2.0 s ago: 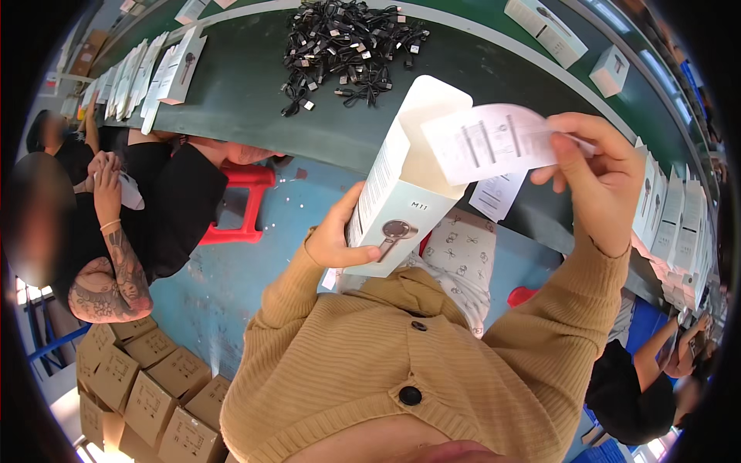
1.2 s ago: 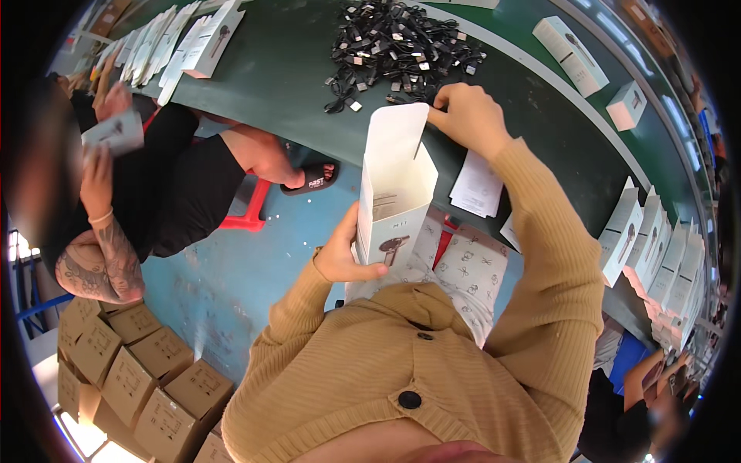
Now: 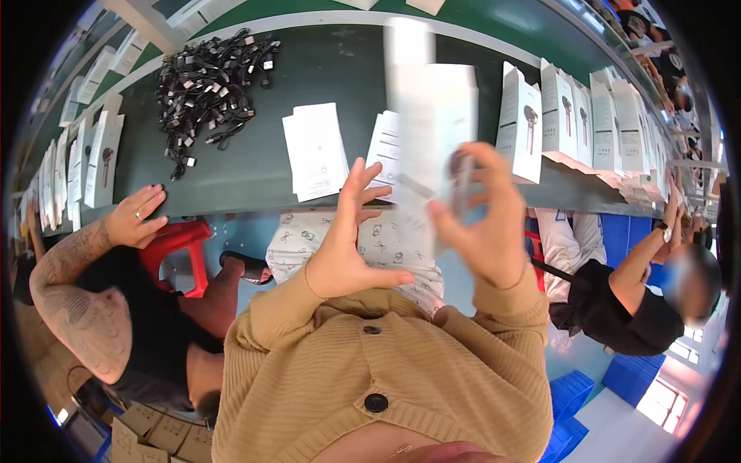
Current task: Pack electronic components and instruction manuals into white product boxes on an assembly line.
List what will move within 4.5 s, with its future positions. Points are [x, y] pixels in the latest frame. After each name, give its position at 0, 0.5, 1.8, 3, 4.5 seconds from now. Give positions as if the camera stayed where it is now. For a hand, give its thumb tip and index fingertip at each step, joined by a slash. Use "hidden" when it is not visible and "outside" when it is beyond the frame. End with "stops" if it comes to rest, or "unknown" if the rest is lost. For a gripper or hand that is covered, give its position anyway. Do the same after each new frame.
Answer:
white product box: [433, 145] [517, 131] [509, 146] [509, 146] hidden
white product box: [104, 156] [104, 156] [104, 156] [105, 154] [295, 247]
paper instruction manual: hidden hidden [222, 190] [249, 171] [283, 208]
left hand: [411, 280]/[364, 159] [317, 239]/[294, 210] [219, 218]/[198, 219] [119, 136]/[92, 140] [323, 300]/[279, 245]
right hand: [431, 204]/[467, 146] [522, 120]/[534, 108] [247, 198]/[242, 174] [262, 183]/[236, 170] [319, 250]/[293, 224]

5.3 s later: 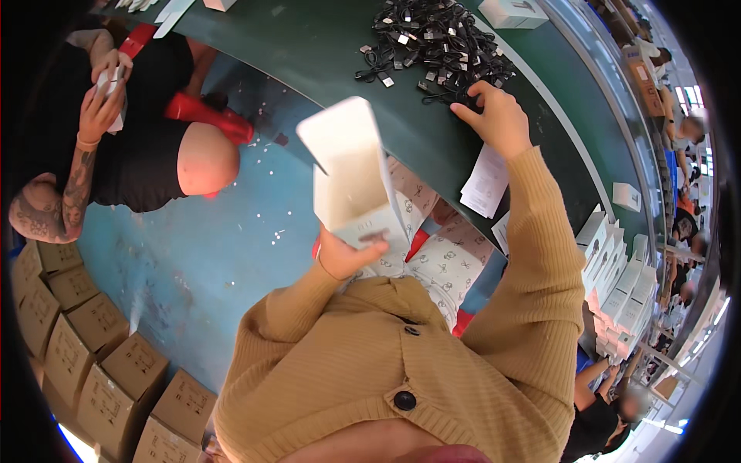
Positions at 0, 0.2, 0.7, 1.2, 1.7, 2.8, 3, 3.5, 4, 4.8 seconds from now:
white product box: [357, 197] [371, 199] [419, 236] [514, 194] [573, 234] [573, 227] stops
white product box: outside outside outside outside outside [280, 13] [327, 71] [442, 174] [455, 197] [371, 156]
paper instruction manual: [382, 201] [362, 201] hidden hidden hidden hidden hidden hidden hidden hidden
paper instruction manual: hidden hidden hidden hidden hidden [485, 166] [487, 170] [574, 203] [513, 197] hidden
black USB cable: [465, 100] [474, 92] [404, 240] hidden hidden hidden hidden hidden hidden hidden
black USB cable: hidden [436, 95] [436, 95] [436, 95] [436, 95] [436, 95] [436, 95] [436, 95] [436, 95] [495, 138]
left hand: [381, 256]/[370, 226] [383, 237]/[347, 189] [407, 255]/[386, 202] [480, 296]/[472, 187] [390, 179]/[387, 137] [296, 26]/outside [347, 111]/[322, 63] [428, 231]/[421, 169] [433, 250]/[428, 187] [377, 226]/[342, 163]
right hand: [462, 104]/[473, 95] [478, 100]/[484, 95] [468, 271]/[462, 244] [475, 276]/[538, 227] [563, 252]/[583, 244] [467, 210]/[471, 194] [475, 211]/[480, 204] [599, 231]/[609, 220] [527, 202]/[525, 184] [505, 152]/[503, 134]

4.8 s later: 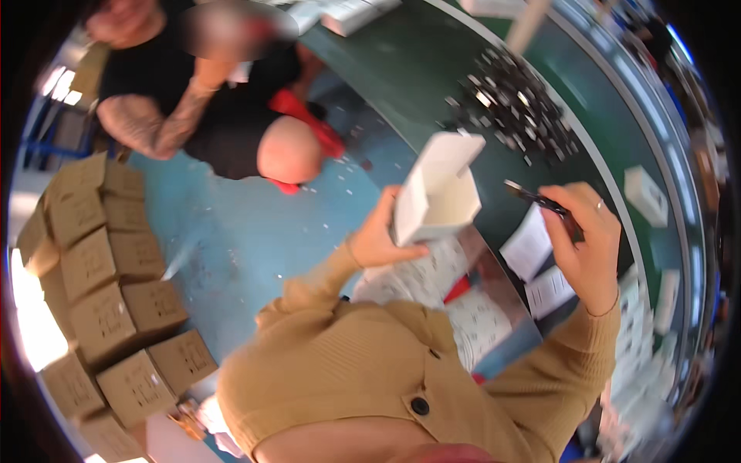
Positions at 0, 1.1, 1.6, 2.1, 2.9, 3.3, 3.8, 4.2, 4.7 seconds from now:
white product box: [438, 197] [636, 385] hidden hidden hidden hidden hidden hidden hidden
white product box: [359, 12] [359, 12] [359, 12] [359, 12] [378, 21] [425, 164] [485, 227] [489, 249] [498, 255]
paper instruction manual: hidden hidden hidden hidden [535, 232] [529, 241] [594, 265] [539, 255] [533, 252]
black USB cable: hidden hidden hidden [560, 165] [591, 230] stops
right hand: [542, 212]/[542, 195] [641, 381]/[653, 386] [608, 240]/[623, 222] [551, 174]/[560, 177] [518, 264]/[534, 243] [511, 281]/[514, 271] [617, 287]/[621, 272] [544, 271]/[543, 251] [589, 241]/[592, 232]

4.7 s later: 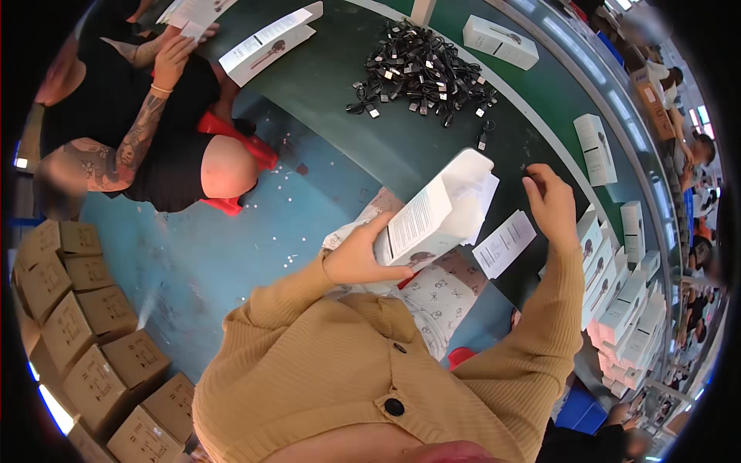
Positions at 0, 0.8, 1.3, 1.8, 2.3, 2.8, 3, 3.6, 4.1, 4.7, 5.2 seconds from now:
white product box: [434, 220] [434, 229] [390, 206] [580, 243] [622, 287] hidden hidden hidden hidden hidden hidden
white product box: [269, 49] [269, 49] [269, 49] [269, 49] [269, 49] [303, 90] [394, 167] [441, 233] [411, 233] [433, 220] [605, 264]
paper instruction manual: hidden hidden hidden hidden [466, 203] [466, 199] [501, 196] [479, 242] [399, 242] [424, 245] hidden
black USB cable: [533, 176] [448, 202] [381, 223] hidden hidden hidden hidden hidden hidden hidden hidden
black USB cable: [485, 133] [485, 133] [485, 133] [485, 133] [485, 133] [485, 133] [485, 133] [485, 133] [486, 134] [430, 269] hidden
left hand: [407, 274]/[406, 216] [405, 285]/[410, 226] [383, 262]/[376, 194] [452, 299]/[488, 224] [289, 49]/[272, 12] [310, 116]/[293, 78] [379, 223]/[370, 157] [416, 279]/[424, 219] [405, 285]/[398, 213] [434, 304]/[434, 229] [442, 197]/[426, 124]
right hand: [528, 183]/[529, 173] [447, 243]/[439, 237] [475, 264]/[470, 240] [568, 281]/[623, 244] [610, 268]/[629, 261] [463, 244]/[466, 228] [522, 229]/[525, 220] [502, 246]/[500, 230] [485, 143]/[496, 137] [485, 310]/[510, 269] [589, 284]/[613, 271]

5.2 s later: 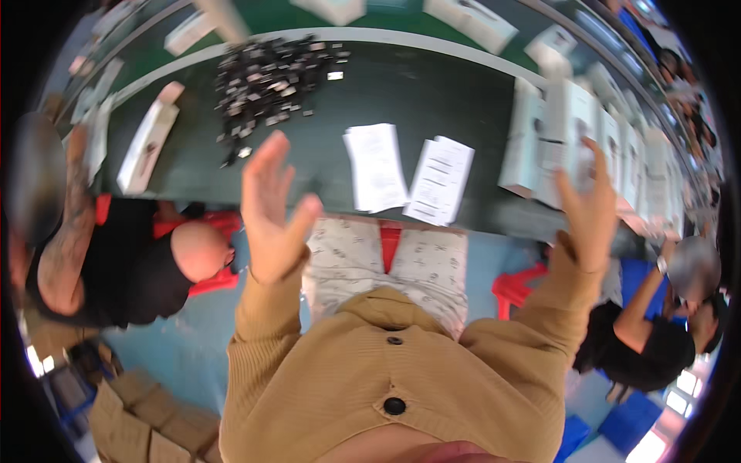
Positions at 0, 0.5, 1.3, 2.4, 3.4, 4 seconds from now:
white product box: [148, 144] [148, 144] [323, 201] [318, 216] [558, 123] [555, 117]
paper instruction manual: hidden [375, 161] [434, 147] [316, 219] hidden hidden
left hand: [319, 199]/[271, 140] [160, 142]/[126, 125] [333, 249]/[303, 200] [338, 265]/[299, 216] [295, 204]/[260, 155] [259, 232]/[234, 214]
right hand: [564, 172]/[584, 142] [402, 209]/[388, 177] [511, 144]/[506, 130] [384, 106]/[379, 83] [559, 154]/[579, 128] [502, 151]/[501, 134]

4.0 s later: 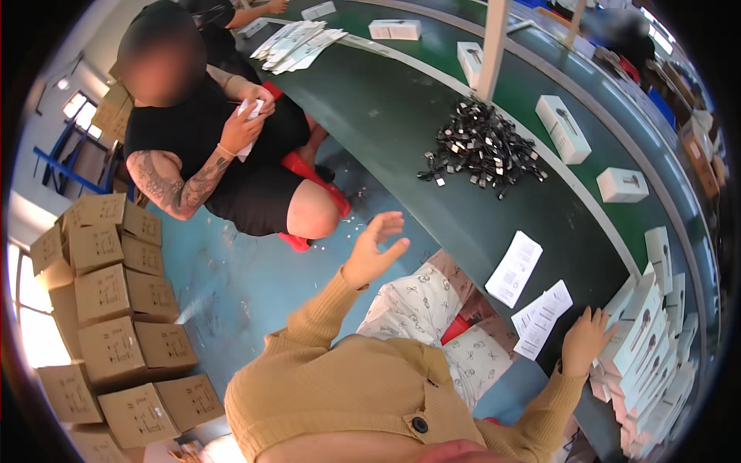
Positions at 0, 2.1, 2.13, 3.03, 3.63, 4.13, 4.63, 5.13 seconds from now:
white product box: hidden [404, 235] [407, 238] [441, 277] [470, 298] [486, 312] [452, 274] [441, 264]
paper instruction manual: [514, 267] [510, 258] [510, 259] [557, 284] [545, 334] [524, 314] [441, 272] hidden
left hand: [406, 244]/[397, 215] [404, 241]/[400, 210] [406, 245]/[402, 214] [436, 310]/[440, 265] [432, 345]/[451, 294] [453, 349]/[480, 299] [434, 322]/[447, 274] [429, 311]/[433, 258]
right hand: [584, 320]/[592, 308] [495, 296]/[503, 278] [494, 296]/[502, 279] [576, 325]/[581, 311] [571, 389]/[576, 377] [566, 347]/[564, 336] [538, 184]/[539, 185] [551, 194]/[553, 194]

